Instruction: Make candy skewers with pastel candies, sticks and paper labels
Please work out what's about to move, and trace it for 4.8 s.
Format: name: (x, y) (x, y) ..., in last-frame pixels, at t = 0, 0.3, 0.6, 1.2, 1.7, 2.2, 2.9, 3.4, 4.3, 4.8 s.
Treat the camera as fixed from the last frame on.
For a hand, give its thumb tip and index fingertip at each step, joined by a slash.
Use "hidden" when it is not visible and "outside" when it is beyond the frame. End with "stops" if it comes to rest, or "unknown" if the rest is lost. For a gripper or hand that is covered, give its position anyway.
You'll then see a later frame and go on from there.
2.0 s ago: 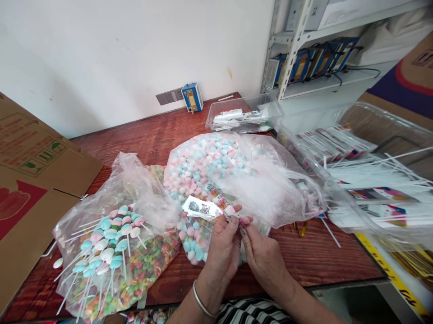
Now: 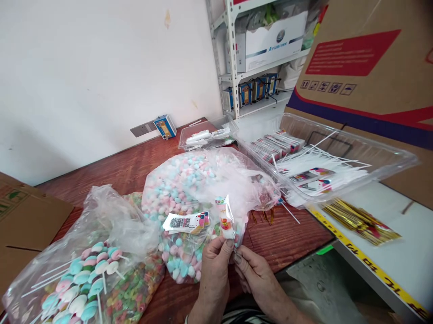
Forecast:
wrapped candy skewer with blue tip: (227, 223) (217, 224) (191, 236) (233, 240) (240, 227) (231, 218) (229, 217) (229, 214) (208, 263) outside
gold twist tie: hidden hidden hidden (249, 239) (232, 242) (229, 236) (227, 234) (228, 231) hidden hidden
left hand: (233, 240)/(236, 241) (224, 241)/(227, 240) (194, 247)/(195, 253) (212, 247)/(221, 244) (224, 241)/(229, 236) (229, 235)/(229, 237) (221, 232)/(227, 230) (226, 232)/(229, 226) (178, 286)/(221, 266) outside
right hand: (234, 253)/(237, 270) (227, 258)/(230, 275) (260, 247)/(258, 253) (249, 243)/(250, 250) (232, 245)/(237, 252) (236, 237)/(234, 235) (231, 236)/(231, 240) (229, 230)/(231, 237) (216, 259)/(219, 266) (176, 309)/(180, 323)

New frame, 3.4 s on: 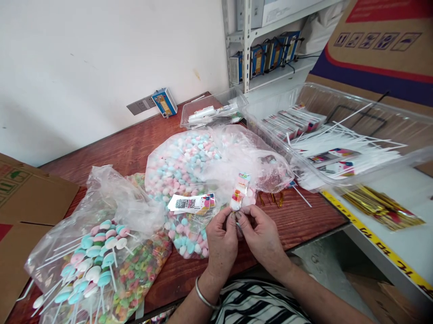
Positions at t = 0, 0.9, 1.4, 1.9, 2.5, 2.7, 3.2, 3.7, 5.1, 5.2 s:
wrapped candy skewer with blue tip: (237, 197) (217, 247) outside hidden hidden hidden hidden hidden hidden hidden
clear printed candy wrapper: hidden hidden hidden (189, 204) (186, 204) (183, 203) (188, 212) (188, 215) (180, 219) (175, 221)
left hand: (234, 215)/(237, 209) (187, 274)/(230, 250) (151, 308)/(149, 304) unknown
right hand: (237, 213)/(239, 219) (225, 242)/(228, 249) (185, 284)/(189, 296) (203, 201)/(204, 197) (197, 193)/(190, 192) (197, 197)/(194, 197) (202, 206)/(210, 217) (206, 204)/(205, 207) (194, 221)/(183, 215) (192, 222)/(183, 214)

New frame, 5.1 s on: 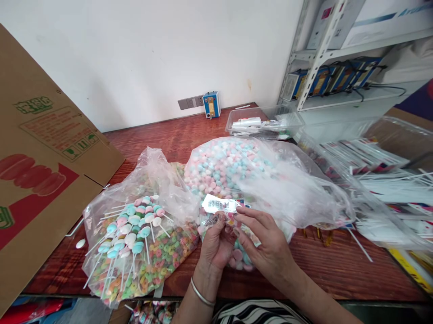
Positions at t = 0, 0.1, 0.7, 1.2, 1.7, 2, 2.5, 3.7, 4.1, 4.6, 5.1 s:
clear printed candy wrapper: (222, 221) (217, 221) outside (119, 298) (136, 247) (162, 217) (172, 215) (195, 200) (199, 199) (203, 195) (204, 199)
pink candy skewer: hidden hidden hidden (152, 192) (160, 182) (212, 206) hidden (218, 217) (219, 215) (224, 212) (224, 212)
left hand: (224, 215)/(222, 214) (222, 216)/(220, 215) (99, 319)/(110, 321) (111, 290)/(121, 293) (129, 243)/(132, 247) (160, 215)/(159, 217) (177, 208)/(174, 211) (196, 193)/(200, 194) (201, 193)/(207, 196) (216, 196)/(223, 201) (205, 190)/(209, 191)
right hand: (241, 228)/(233, 219) (241, 229)/(235, 218) (134, 207)/(127, 210) (157, 185)/(157, 187) (185, 182)/(190, 192) (239, 212)/(240, 225) unknown

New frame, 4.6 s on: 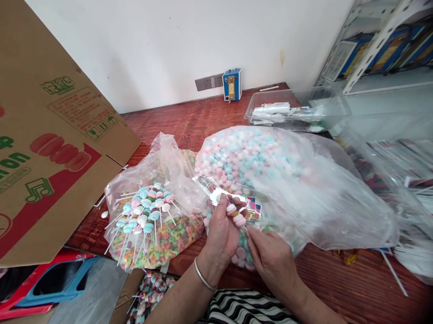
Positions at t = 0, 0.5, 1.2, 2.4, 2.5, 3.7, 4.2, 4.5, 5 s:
clear printed candy wrapper: (212, 191) (213, 194) (219, 193) (225, 190) (225, 189) (229, 193) (231, 194) (233, 198) (236, 196)
pink candy skewer: (233, 212) (233, 210) (237, 208) (239, 206) (237, 204) (235, 203) (238, 204) (236, 203) (237, 198)
left hand: (226, 194)/(232, 200) (215, 184)/(219, 187) (225, 185)/(226, 186) (233, 185)/(235, 182) (231, 183)/(232, 181) (231, 184)/(238, 192) (227, 183)/(234, 194) (227, 180)/(231, 186) (236, 185)/(242, 190)
right hand: (247, 235)/(244, 241) (252, 235)/(246, 230) (250, 226)/(244, 235) (252, 218)/(245, 228) (250, 221)/(244, 224) (254, 226)/(249, 221) (256, 225)/(253, 235) (257, 226)/(251, 227) (259, 225)/(253, 226)

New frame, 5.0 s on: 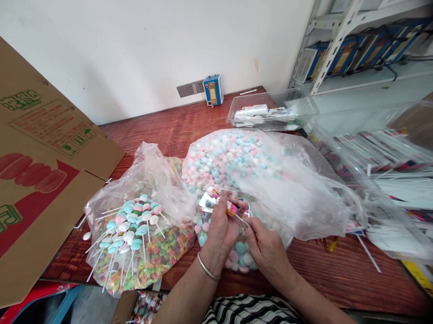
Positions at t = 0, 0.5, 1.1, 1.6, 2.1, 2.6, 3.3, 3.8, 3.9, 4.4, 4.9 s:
clear printed candy wrapper: (222, 200) (227, 204) (233, 189) (235, 189) (235, 192) (225, 193) (240, 197) (239, 201) (245, 201) (261, 223) (261, 230)
pink candy skewer: (223, 202) (227, 205) (233, 189) (235, 189) (236, 193) (226, 194) (240, 199) (240, 203) (245, 204) (260, 225) (260, 232)
left hand: (221, 189)/(228, 193) (226, 191)/(230, 196) (244, 201)/(245, 201) (243, 212)/(245, 218) (240, 208)/(247, 206) (242, 207)/(245, 204) (246, 216)/(251, 212) (251, 220)/(251, 221) (255, 225)/(253, 222) (262, 241)/(260, 249) (258, 247)/(253, 250)
right hand: (246, 226)/(241, 227) (246, 224)/(241, 227) (249, 219)/(243, 220) (251, 222)/(245, 225) (253, 220)/(246, 220) (247, 217)/(245, 217) (246, 220)/(247, 229) (257, 233)/(252, 245) (264, 247)/(262, 259) (314, 245)/(311, 244) (315, 250)/(314, 250)

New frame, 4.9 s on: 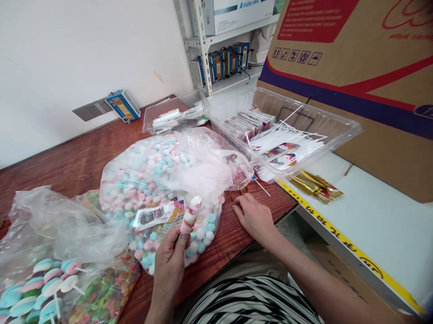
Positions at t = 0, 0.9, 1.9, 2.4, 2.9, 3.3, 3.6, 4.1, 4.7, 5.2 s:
clear printed candy wrapper: (191, 215) (212, 214) (191, 207) (176, 207) (191, 206) (180, 210) (177, 211) (183, 205) (188, 208) (209, 212)
pink candy skewer: (190, 217) (211, 216) (190, 209) (177, 209) (190, 208) (181, 212) (177, 213) (183, 207) (187, 210) (207, 214)
gold twist tie: hidden (204, 229) (192, 226) (194, 224) (199, 226) (232, 205) (226, 206) stops
gold twist tie: hidden hidden hidden hidden hidden hidden (234, 209) (234, 209) (239, 201) (198, 227)
left hand: (188, 231)/(191, 236) (195, 233)/(199, 219) (188, 224)/(189, 222) (180, 225)/(179, 225) (190, 226)/(191, 225) (181, 224)/(182, 223) (179, 227)/(177, 225) (185, 225)/(183, 223) (185, 228)/(186, 225) (190, 231)/(197, 224)
right hand: (238, 206)/(239, 206) (214, 236)/(213, 241) (192, 228)/(192, 227) (200, 221)/(205, 230) (204, 225)/(204, 233) (236, 209)/(230, 206) (234, 200)/(228, 198) (232, 218)/(238, 214) (237, 206)/(243, 207) (208, 238)/(209, 246)

